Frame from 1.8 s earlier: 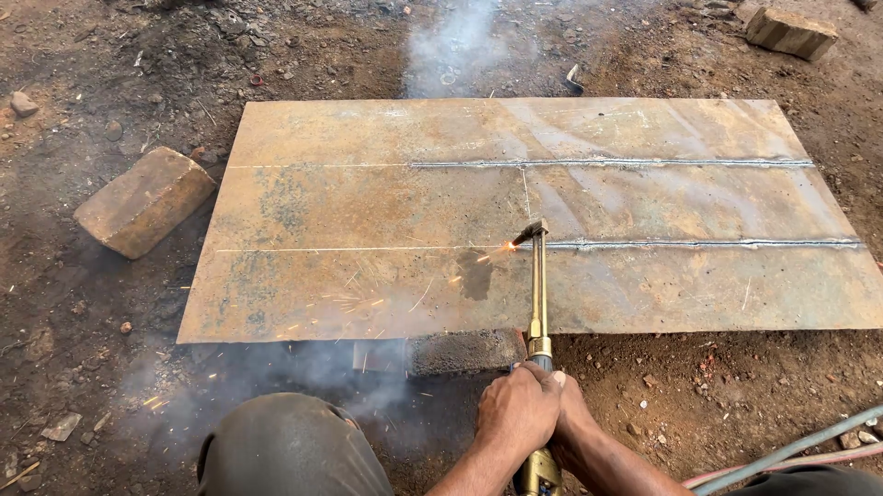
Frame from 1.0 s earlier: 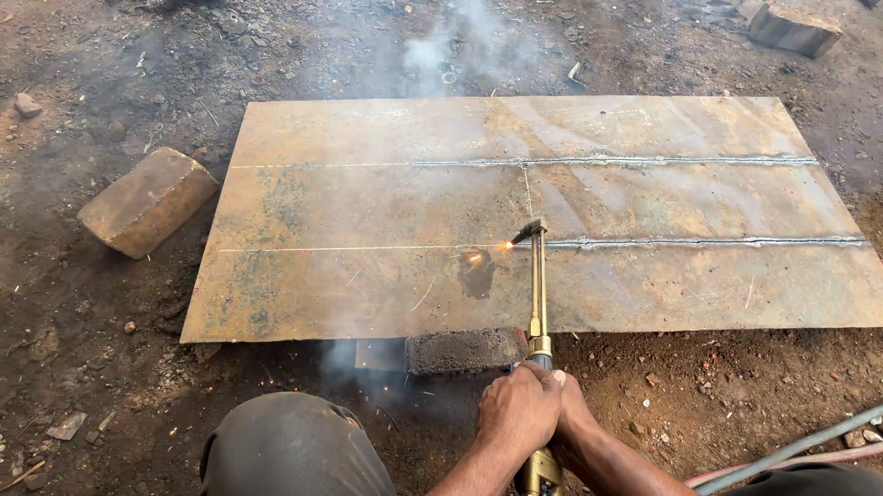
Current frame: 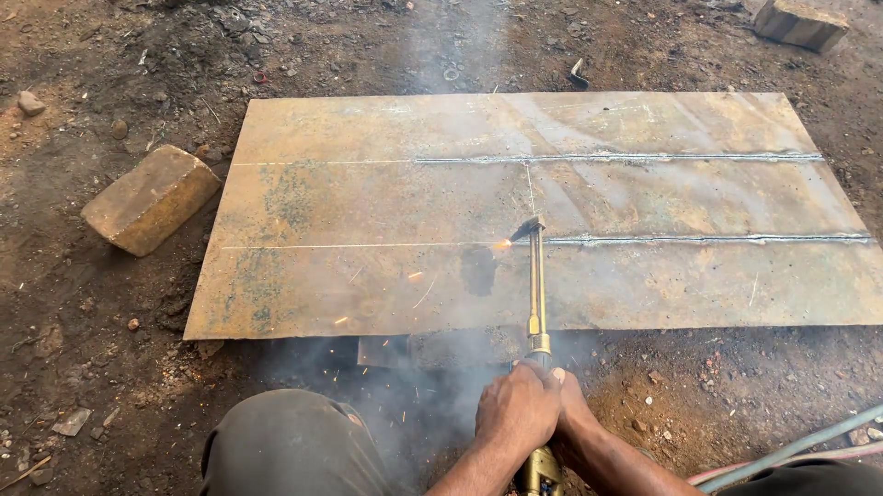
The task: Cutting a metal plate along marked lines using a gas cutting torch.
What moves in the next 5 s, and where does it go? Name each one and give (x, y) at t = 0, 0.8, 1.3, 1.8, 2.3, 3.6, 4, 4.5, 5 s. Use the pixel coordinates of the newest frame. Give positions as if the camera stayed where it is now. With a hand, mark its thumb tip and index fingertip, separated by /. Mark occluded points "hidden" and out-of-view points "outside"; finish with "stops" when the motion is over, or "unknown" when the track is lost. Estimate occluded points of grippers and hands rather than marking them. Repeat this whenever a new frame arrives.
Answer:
brass gas cutting torch: (538, 332) (535, 332) (533, 332) (531, 332) (531, 332) (524, 331) (524, 331) (550, 300) (548, 229)
left hand: (554, 374)/(534, 391) (550, 374)/(530, 384) (552, 373)/(528, 384) (549, 375)/(528, 394) (548, 376)/(528, 394) (542, 374)/(522, 383) (544, 374)/(523, 391) (555, 355)/(527, 371) (429, 395)/(402, 370)
right hand: (533, 373)/(521, 383) (522, 372)/(518, 383) (524, 373)/(517, 381) (524, 374)/(514, 382) (525, 377)/(514, 383) (520, 373)/(509, 377) (518, 375)/(512, 385) (530, 336)/(518, 339) (487, 275)/(497, 273)

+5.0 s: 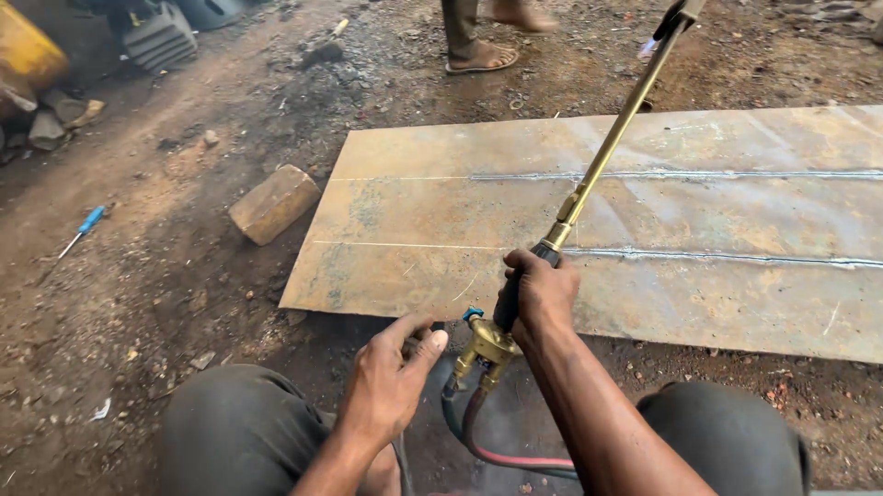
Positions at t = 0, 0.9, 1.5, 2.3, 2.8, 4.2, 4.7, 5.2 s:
brass gas cutting torch: (566, 220) (545, 326) (537, 335) stops
left hand: (442, 328)/(430, 318) (526, 422)/(514, 394) (514, 409)/(513, 402) (509, 403)/(509, 397) (512, 403)/(510, 395) (513, 401)/(511, 385) stops
right hand: (510, 258)/(522, 259) (525, 356)/(523, 370) (523, 363)/(521, 375) (523, 365)/(526, 382) (524, 366)/(528, 382) stops

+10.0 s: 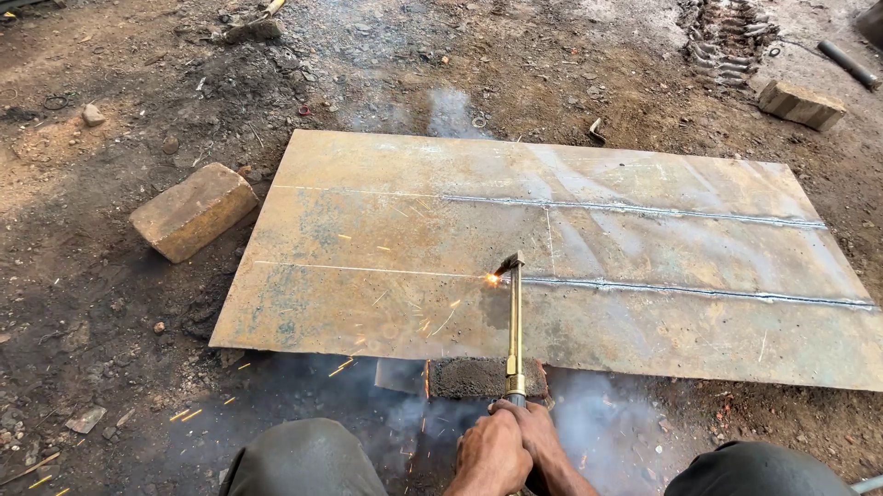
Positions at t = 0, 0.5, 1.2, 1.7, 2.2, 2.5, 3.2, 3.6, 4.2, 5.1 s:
brass gas cutting torch: (515, 372) (514, 371) (512, 371) (511, 371) (510, 371) (510, 371) (509, 371) (506, 370) (506, 371) (483, 295)
left hand: (513, 453)/(504, 437) (513, 453)/(505, 439) (513, 452)/(503, 440) (513, 456)/(503, 444) (509, 455)/(501, 443) (510, 457)/(502, 445) (510, 456)/(500, 443) (511, 457)/(501, 447) (511, 457)/(500, 444) (479, 414)/(461, 387)
right hand: (500, 403)/(495, 415) (499, 403)/(496, 418) (499, 403)/(497, 418) (500, 405)/(493, 415) (498, 405)/(491, 415) (499, 406)/(490, 414) (496, 403)/(490, 414) (496, 403)/(490, 416) (493, 403)/(489, 417) (458, 329)/(456, 337)

